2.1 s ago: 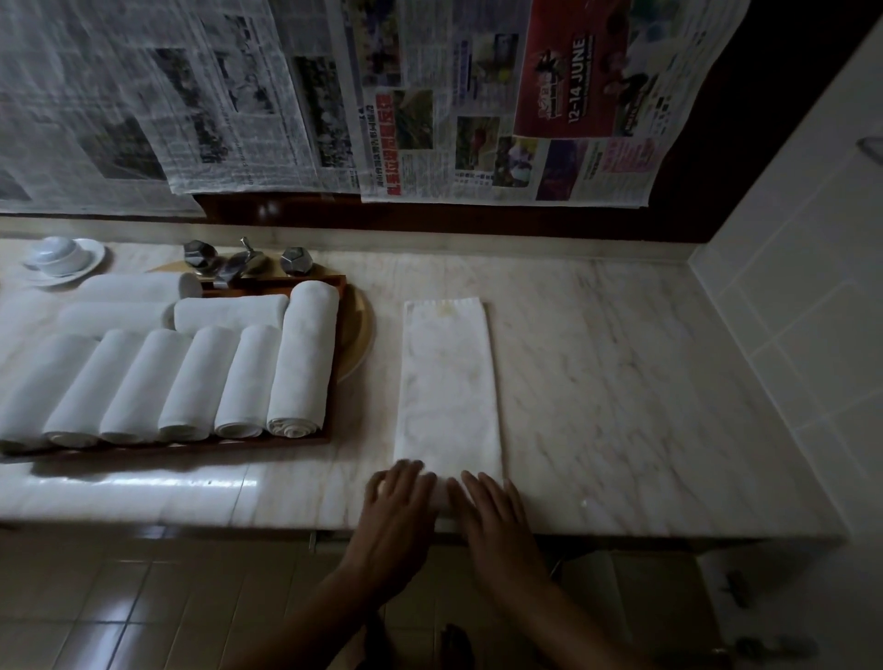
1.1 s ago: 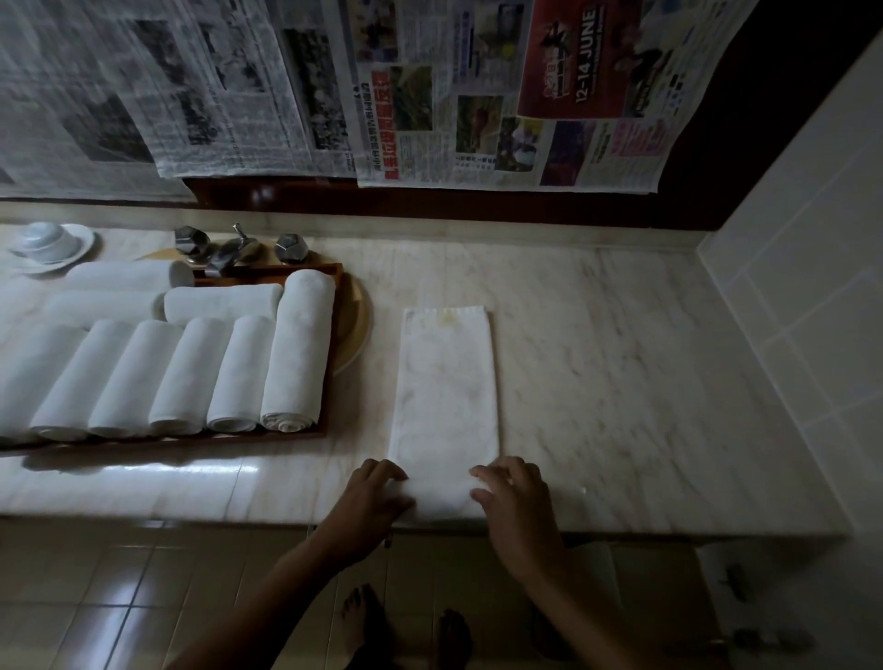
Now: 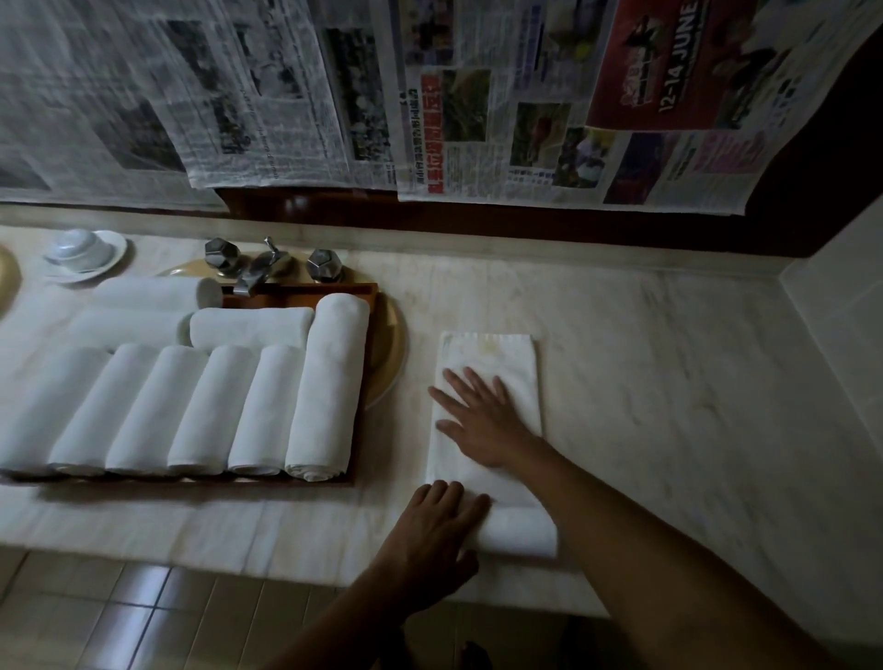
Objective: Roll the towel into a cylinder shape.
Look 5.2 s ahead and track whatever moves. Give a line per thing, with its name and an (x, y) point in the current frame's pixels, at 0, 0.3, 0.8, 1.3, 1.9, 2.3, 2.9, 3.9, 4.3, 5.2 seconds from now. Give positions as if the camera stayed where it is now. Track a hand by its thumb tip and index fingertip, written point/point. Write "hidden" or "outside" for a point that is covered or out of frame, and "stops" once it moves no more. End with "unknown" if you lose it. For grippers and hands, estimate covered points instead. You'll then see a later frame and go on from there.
white hand towel: (488, 453) (485, 446) (487, 441) (482, 461) (482, 498) (478, 491) (480, 462) (477, 503) (479, 489) (474, 558)
left hand: (483, 555)/(489, 498) (483, 545)/(488, 494) (481, 544)/(484, 492) (472, 567)/(474, 510) (444, 591)/(445, 543) (442, 543)/(427, 535) (456, 563)/(469, 495) (446, 538)/(437, 521) (456, 570)/(465, 512) (446, 602)/(440, 546)
right hand: (440, 420)/(434, 385) (434, 369)/(434, 340) (506, 362)/(517, 339) (517, 578)/(505, 512) (515, 592)/(511, 550) (534, 567)/(508, 537) (496, 569)/(498, 493) (512, 543)/(506, 522) (503, 587)/(491, 515) (492, 604)/(491, 543)

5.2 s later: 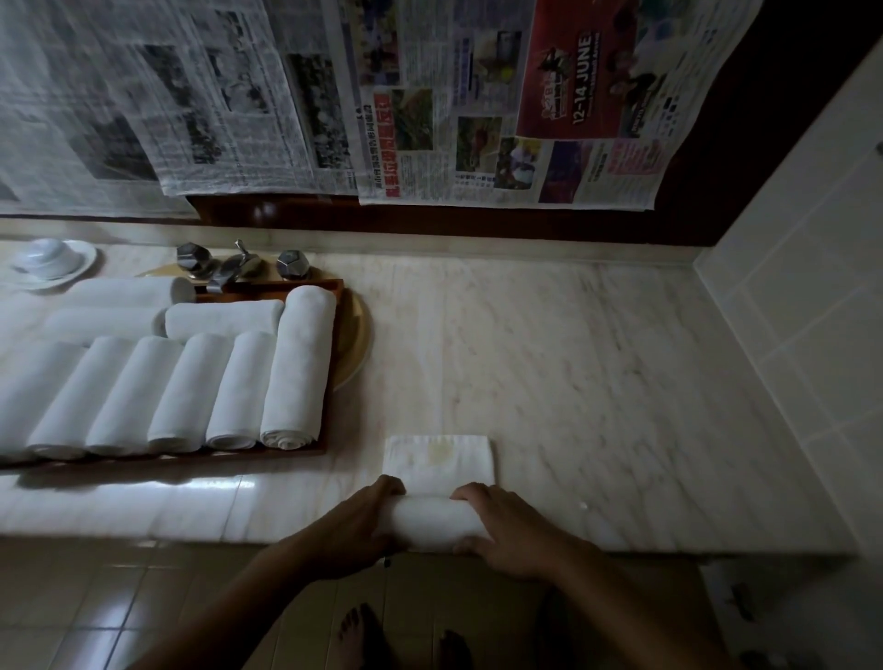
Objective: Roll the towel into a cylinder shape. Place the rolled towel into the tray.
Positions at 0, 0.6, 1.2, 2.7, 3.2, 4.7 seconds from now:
white hand towel: (436, 506) (432, 500) (430, 472) (366, 446) (249, 396) (216, 316)
wooden tray of rolled towels: (171, 376) (171, 376) (171, 376) (171, 376) (175, 380) (151, 410)
left hand: (412, 542)/(406, 498) (407, 494)/(400, 487) (400, 470)/(382, 457) (304, 436)/(313, 433) (149, 489)/(164, 476) (112, 513)/(112, 508)
right hand: (453, 543)/(452, 494) (456, 501)/(447, 478) (434, 516)/(433, 454) (362, 490)/(387, 425) (237, 424)/(283, 378) (234, 319)/(244, 296)

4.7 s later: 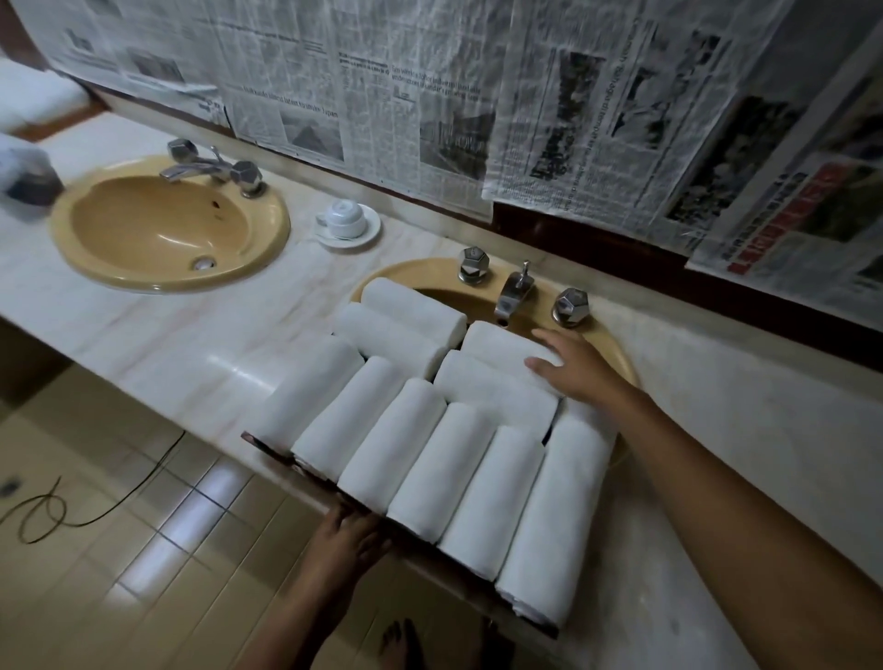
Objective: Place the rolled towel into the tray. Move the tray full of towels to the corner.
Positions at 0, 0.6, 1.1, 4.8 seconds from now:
white hand towel: (510, 351) outside stops
wooden tray of rolled towels: (439, 435) (430, 437) (434, 446) outside
left hand: (384, 527)/(377, 515) (383, 522)/(376, 512) (372, 528)/(379, 518) outside
right hand: (528, 361)/(534, 334) (581, 396)/(591, 369) (571, 554)/(549, 553) outside

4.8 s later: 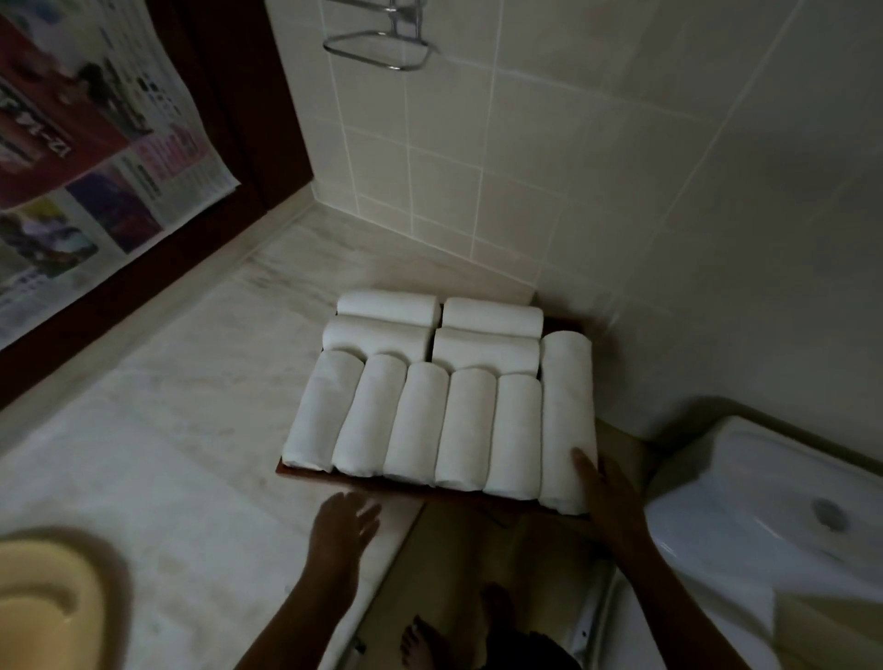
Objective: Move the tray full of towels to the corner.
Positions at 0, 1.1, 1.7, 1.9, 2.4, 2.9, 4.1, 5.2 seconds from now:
wooden tray of rolled towels: (441, 403) (387, 356) (380, 299) (382, 292) stops
left hand: (353, 508)/(351, 500) (344, 410)/(350, 410) (327, 337)/(331, 344) (327, 330)/(329, 340) (445, 345)/(412, 317) (438, 365)/(405, 342) (329, 297)/(307, 285) (267, 274)/(247, 245)
right hand: (574, 449)/(580, 456) (479, 388)/(493, 403) (458, 315)/(466, 336) (457, 315)/(463, 334) (472, 295)/(444, 274) (484, 296)/(450, 279) (355, 258)/(341, 253) (379, 252)/(369, 229)

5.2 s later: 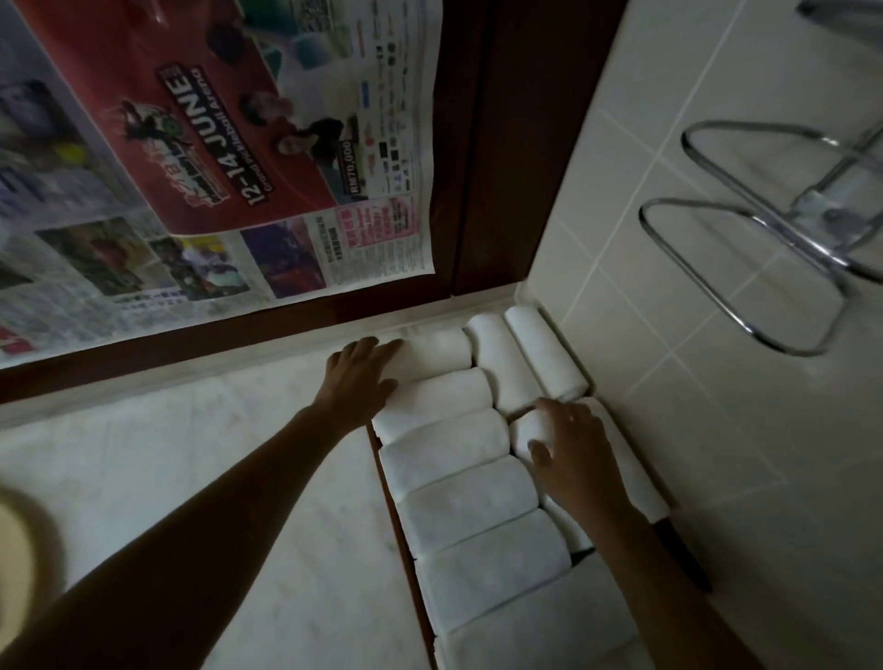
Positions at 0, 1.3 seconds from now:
white hand towel: (628, 456) (610, 455)
left hand: (394, 380)/(396, 335) (555, 376)/(546, 351)
right hand: (531, 447)/(538, 406) (607, 508)/(617, 456)

